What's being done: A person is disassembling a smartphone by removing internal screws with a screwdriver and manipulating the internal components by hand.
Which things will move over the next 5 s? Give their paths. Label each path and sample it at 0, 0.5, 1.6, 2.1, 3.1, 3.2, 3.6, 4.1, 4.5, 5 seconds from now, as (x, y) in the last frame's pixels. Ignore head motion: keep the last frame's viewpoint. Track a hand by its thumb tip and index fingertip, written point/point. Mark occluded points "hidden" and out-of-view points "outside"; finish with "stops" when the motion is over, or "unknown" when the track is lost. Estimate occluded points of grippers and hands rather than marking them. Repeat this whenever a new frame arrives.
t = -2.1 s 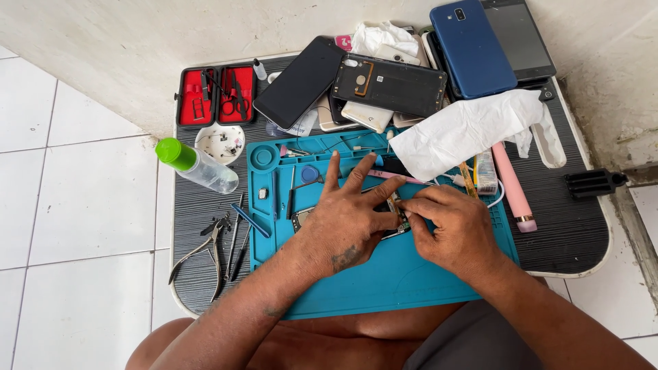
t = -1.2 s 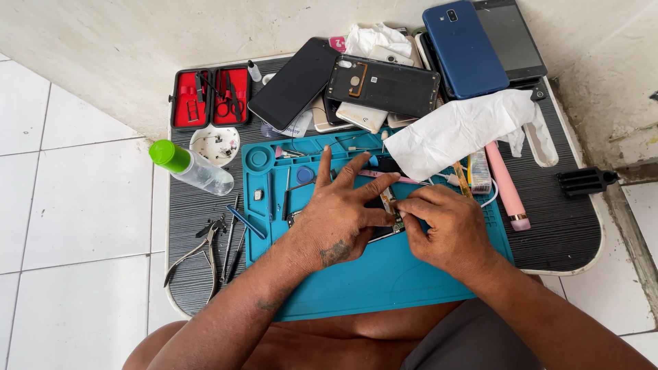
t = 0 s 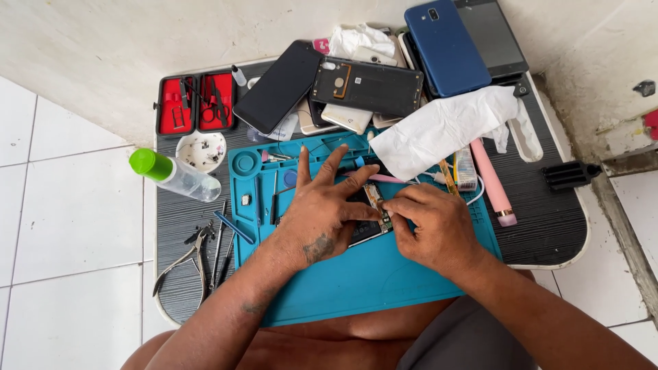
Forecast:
left hand: (353, 214)/(380, 217) (359, 224)/(381, 224) stops

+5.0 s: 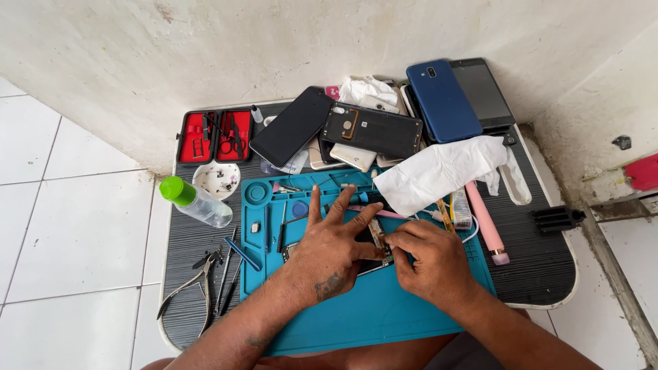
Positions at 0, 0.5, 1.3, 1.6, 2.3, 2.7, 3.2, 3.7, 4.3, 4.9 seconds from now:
opened smartphone with exposed battery: (338, 250) (338, 257) (337, 258) (337, 258) (333, 259) (338, 258) (341, 255) (343, 256) (342, 250) (341, 182)
left hand: (359, 254)/(382, 256) (340, 206)/(357, 201) (309, 183)/(325, 174) (307, 180)/(324, 173) (304, 179)/(319, 174) (302, 177)/(318, 171) (304, 177)/(314, 166) (303, 175)/(312, 163) (300, 168)/(309, 160) (310, 155)/(302, 131)
right hand: (393, 238)/(385, 239) (393, 246)/(384, 235) (396, 228)/(384, 229) (357, 253)/(339, 249) (327, 261)/(319, 238) (338, 285)/(325, 241) (347, 282)/(329, 215) (346, 282)/(318, 204) (348, 258)/(313, 204) (339, 188)/(341, 162)

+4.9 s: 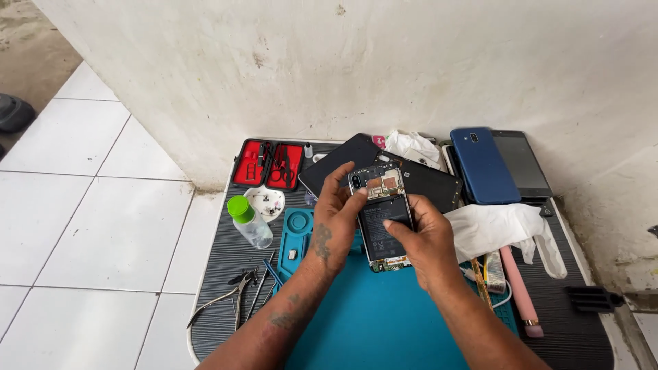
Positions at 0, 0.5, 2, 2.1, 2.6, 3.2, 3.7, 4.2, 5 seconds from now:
opened smartphone with exposed battery: (383, 218) (381, 221) (378, 224) (378, 224) (376, 225) (374, 228) (375, 233) stops
left hand: (360, 190)/(354, 167) (375, 199)/(364, 155) (381, 211)/(354, 156) (380, 208)/(354, 156) (376, 208)/(347, 155) (377, 211)/(344, 150) (381, 217)/(356, 159) (383, 224)/(362, 170) (380, 224)/(362, 173)
right hand: (381, 224)/(387, 200) (381, 231)/(385, 199) (380, 234)/(387, 199) (381, 234)/(388, 200) (381, 236)/(387, 202) (379, 237)/(383, 204) (380, 234)/(381, 207) (385, 227)/(383, 205) (384, 226)/(380, 205)

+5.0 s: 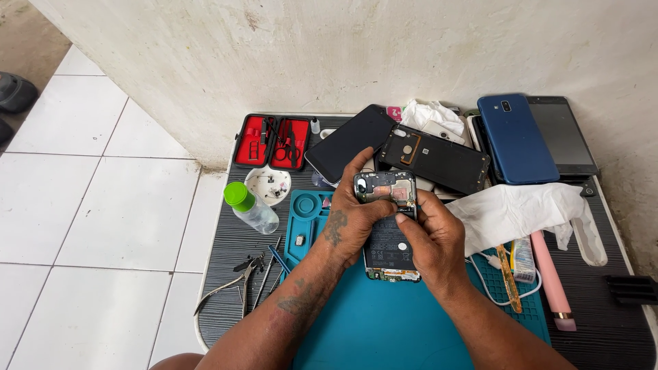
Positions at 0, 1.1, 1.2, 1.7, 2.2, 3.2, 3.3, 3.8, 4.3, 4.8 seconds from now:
opened smartphone with exposed battery: (389, 227) (391, 226) (391, 226) (391, 226) (390, 225) (389, 224) (388, 225) (388, 225) (408, 212) (407, 212)
left hand: (394, 213)/(374, 155) (395, 213)/(377, 148) (396, 213)/(377, 148) (403, 212)/(373, 143) (402, 209)/(364, 139) (399, 201)/(360, 136) (400, 201)/(360, 135) (405, 200)/(369, 138) (372, 200)/(377, 145) (387, 199)/(386, 144)
right hand: (398, 216)/(393, 192) (401, 216)/(396, 192) (401, 215)/(397, 190) (401, 216)/(394, 191) (400, 216)/(394, 194) (398, 214)/(394, 190) (399, 215)/(393, 191) (400, 214)/(393, 187) (418, 200)/(421, 173) (417, 200)/(419, 175)

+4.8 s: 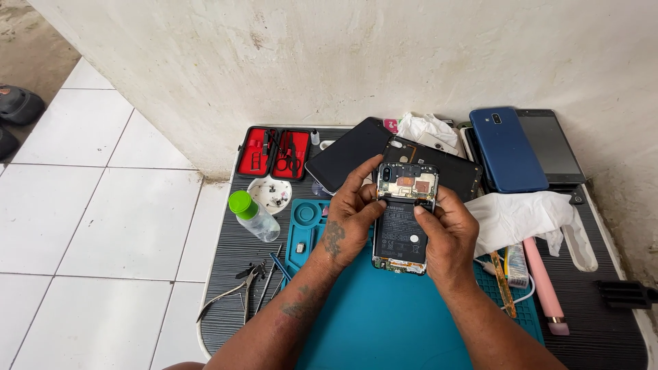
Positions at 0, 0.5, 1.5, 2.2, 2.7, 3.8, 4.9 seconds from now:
left hand: (385, 206)/(383, 153) (388, 202)/(384, 153) (381, 198)/(378, 159) (378, 202)/(376, 164) (376, 203)/(375, 165) (381, 201)/(378, 163) (399, 205)/(375, 153)

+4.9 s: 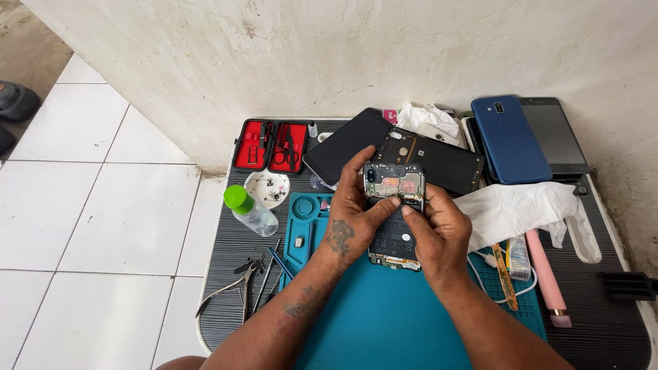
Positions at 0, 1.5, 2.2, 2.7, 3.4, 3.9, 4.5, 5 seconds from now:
right hand: (408, 207)/(407, 185) (405, 207)/(403, 185) (402, 210)/(398, 186) (403, 206)/(400, 184) (399, 217)/(398, 187) (396, 214)/(394, 184) (402, 209)/(396, 196) (408, 207)/(396, 191)

